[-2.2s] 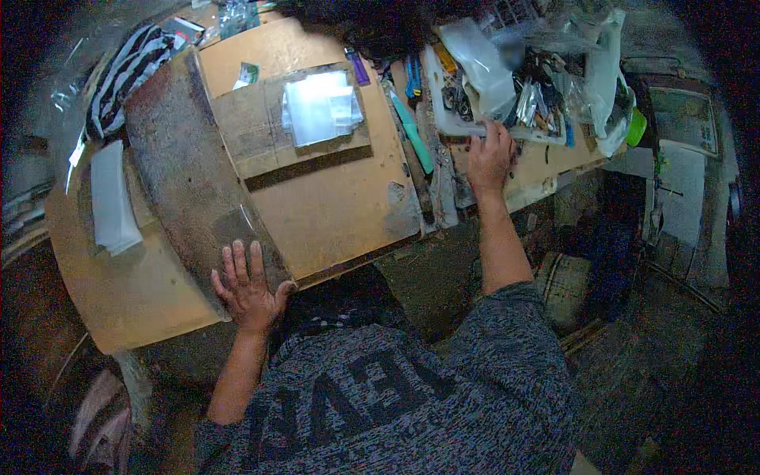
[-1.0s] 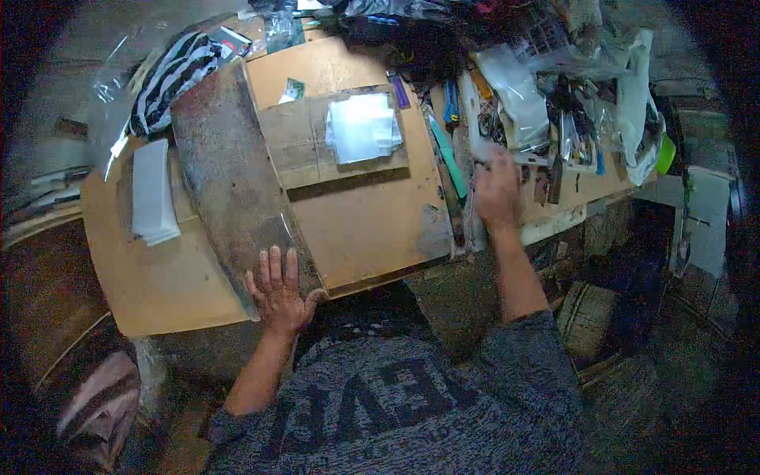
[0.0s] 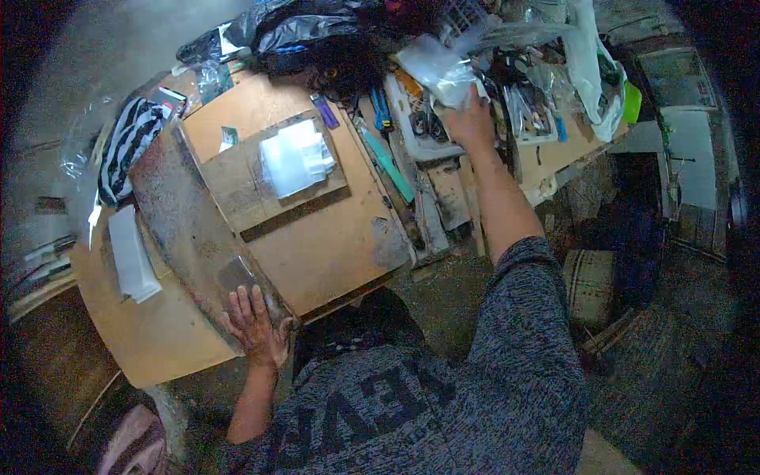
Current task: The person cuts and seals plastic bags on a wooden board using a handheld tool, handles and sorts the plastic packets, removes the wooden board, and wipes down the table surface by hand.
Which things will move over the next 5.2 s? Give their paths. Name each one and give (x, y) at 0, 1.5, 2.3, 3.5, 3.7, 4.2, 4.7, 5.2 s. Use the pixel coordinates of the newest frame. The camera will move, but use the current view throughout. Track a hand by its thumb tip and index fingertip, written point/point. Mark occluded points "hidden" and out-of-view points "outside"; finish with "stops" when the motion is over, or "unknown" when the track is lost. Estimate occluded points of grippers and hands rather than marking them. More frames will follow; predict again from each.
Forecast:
translucent plastic packet: (438, 71) (437, 69) (429, 60) (554, 110) (493, 95) (413, 69) (439, 90) (439, 90)
right hand: (447, 108)/(477, 82) (433, 100)/(464, 72) (445, 93)/(454, 58) (575, 108)/(583, 105) (514, 81)/(524, 78) (425, 96)/(430, 69) (419, 145)/(432, 121) (405, 221)/(418, 207)

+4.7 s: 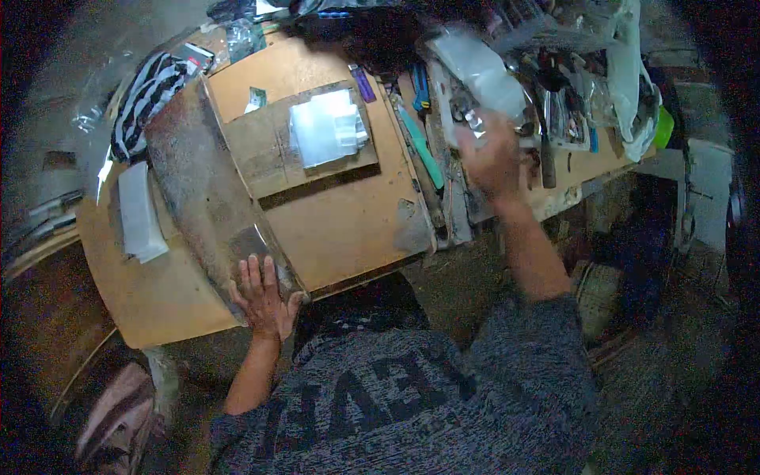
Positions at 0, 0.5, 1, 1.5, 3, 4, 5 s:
wooden-handled pointed tool: hidden (449, 206) (374, 257) (262, 274) (254, 259) (254, 255) (255, 268)
left hand: (299, 291)/(267, 259) (300, 292)/(266, 259) (300, 292)/(266, 259) (281, 285)/(269, 258) unknown
right hand: (460, 132)/(476, 110) (433, 208)/(447, 196) (374, 268)/(375, 242) (271, 287)/(248, 252) (270, 277)/(251, 252) (272, 279)/(252, 250) (263, 280)/(247, 253)

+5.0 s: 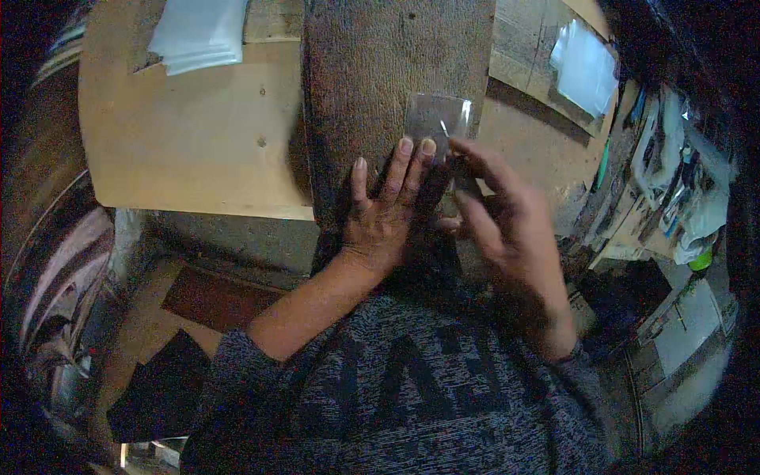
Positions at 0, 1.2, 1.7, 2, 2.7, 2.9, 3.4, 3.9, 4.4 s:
small clear plastic sleeve: (438, 128) (438, 128) (438, 128) (438, 128) (438, 128) (438, 128) (437, 151) (439, 147) (444, 151)
wooden-handled pointed tool: (462, 176) (442, 151) (442, 150) (447, 146) (515, 192) (514, 202) (499, 227) (494, 228) (493, 154)
left hand: (422, 203)/(437, 159) (417, 204)/(429, 163) (419, 205)/(431, 163) (435, 210)/(439, 162) (452, 231)/(450, 170) (452, 238)/(449, 175) (434, 215)/(409, 151) (424, 180)/(389, 103) (436, 206)/(437, 144)
right hand: (465, 199)/(462, 145) (462, 187)/(453, 130) (462, 188)/(454, 130) (466, 185)/(453, 128) (472, 140)/(452, 132) (465, 161)/(464, 162) (460, 162)/(449, 138) (490, 181)/(503, 146) (464, 143)/(485, 124)

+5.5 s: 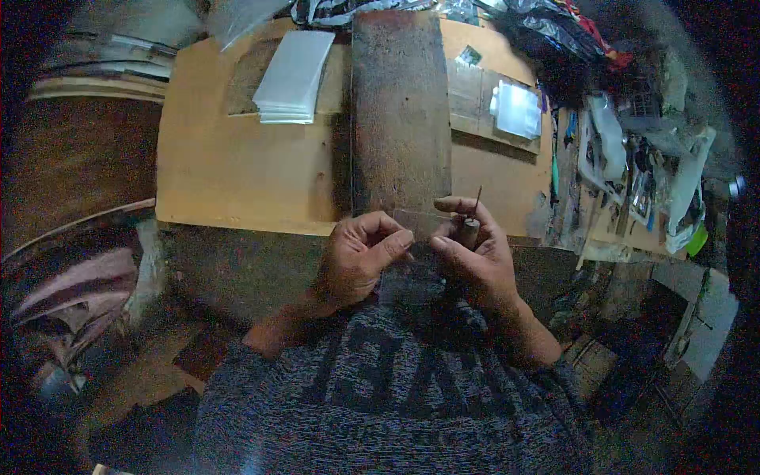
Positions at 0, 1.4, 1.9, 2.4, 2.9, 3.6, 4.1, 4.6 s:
small clear plastic sleeve: (418, 243) (395, 241) (403, 231) (427, 231) (441, 223) (524, 111) stops
wooden-handled pointed tool: (470, 233) (423, 255) (431, 259) (448, 256) (497, 226) (543, 140) (542, 221) (478, 214)
left hand: (406, 236)/(406, 244) (386, 238)/(391, 222) (391, 234)/(390, 219) (405, 247)/(424, 225) (427, 204)/(428, 191) (440, 219)/(425, 191) (373, 205)/(348, 182) (373, 196)/(347, 182)
right hand: (435, 240)/(441, 203) (441, 280)/(421, 235) (444, 280)/(425, 233) (456, 271)/(438, 223) (476, 232)/(485, 196) (530, 98)/(534, 92) (531, 211)/(532, 203) (463, 216)/(468, 197)

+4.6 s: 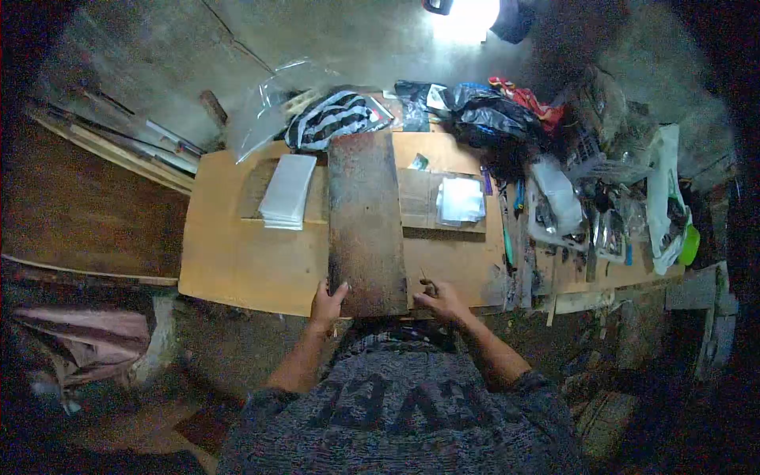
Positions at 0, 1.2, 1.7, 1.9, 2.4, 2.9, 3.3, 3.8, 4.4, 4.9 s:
dark worn wooden board: (366, 226) (365, 225) (367, 226) (369, 226) (380, 223) (238, 218) (192, 366) (287, 366) (287, 334) hidden
wooden-handled pointed tool: (431, 291) (586, 254) (582, 255) hidden hidden hidden hidden hidden hidden hidden
left hand: (346, 284)/(329, 275) (339, 284)/(326, 277) (340, 284)/(338, 282) (341, 274)/(331, 266) (362, 282)/(346, 290) (256, 325)/(238, 311) (214, 395)/(214, 392) (281, 377)/(286, 380) (275, 331)/(273, 339) (271, 313)/(272, 320)
right hand: (417, 294)/(422, 279) (576, 224)/(589, 226) (567, 232)/(585, 228) (516, 247)/(532, 233) (410, 277)/(419, 268) (340, 302)/(344, 268) (347, 306)/(345, 283) (324, 302)/(314, 280) (335, 305)/(327, 278) (334, 311)/(329, 282)

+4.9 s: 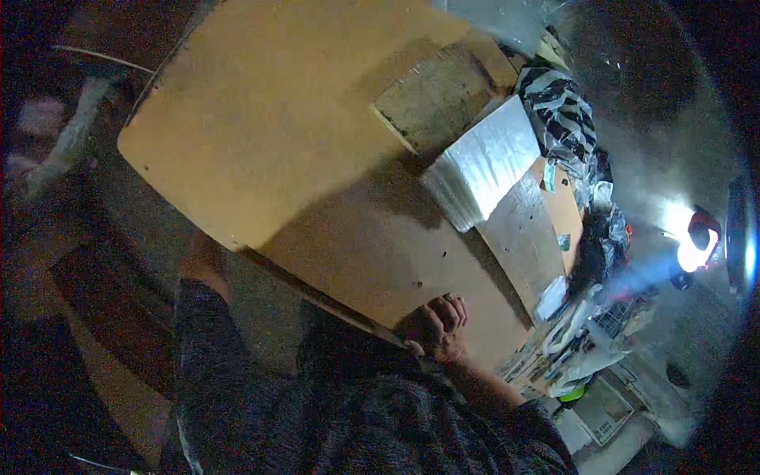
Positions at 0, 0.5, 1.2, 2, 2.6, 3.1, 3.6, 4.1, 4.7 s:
stack of long white plastic bags: (484, 163) (484, 163) (484, 163) (484, 163) (498, 161) (490, 155) (454, 235) (484, 285) (420, 344)
left hand: (239, 205)/(232, 212) (245, 202)/(237, 206) (250, 232)/(247, 227) (345, 267)/(332, 223) (446, 194)/(439, 159) (465, 216)/(456, 178) (446, 223)/(424, 193) (472, 283)/(463, 264) (410, 337)/(424, 312)
right hand: (408, 344)/(426, 309) (409, 342)/(423, 306) (410, 344)/(429, 308) (501, 266)/(483, 244) (492, 202)/(470, 197) (477, 181)/(456, 173) (458, 283)/(450, 271) (548, 339)/(521, 298) (615, 404)/(600, 341)

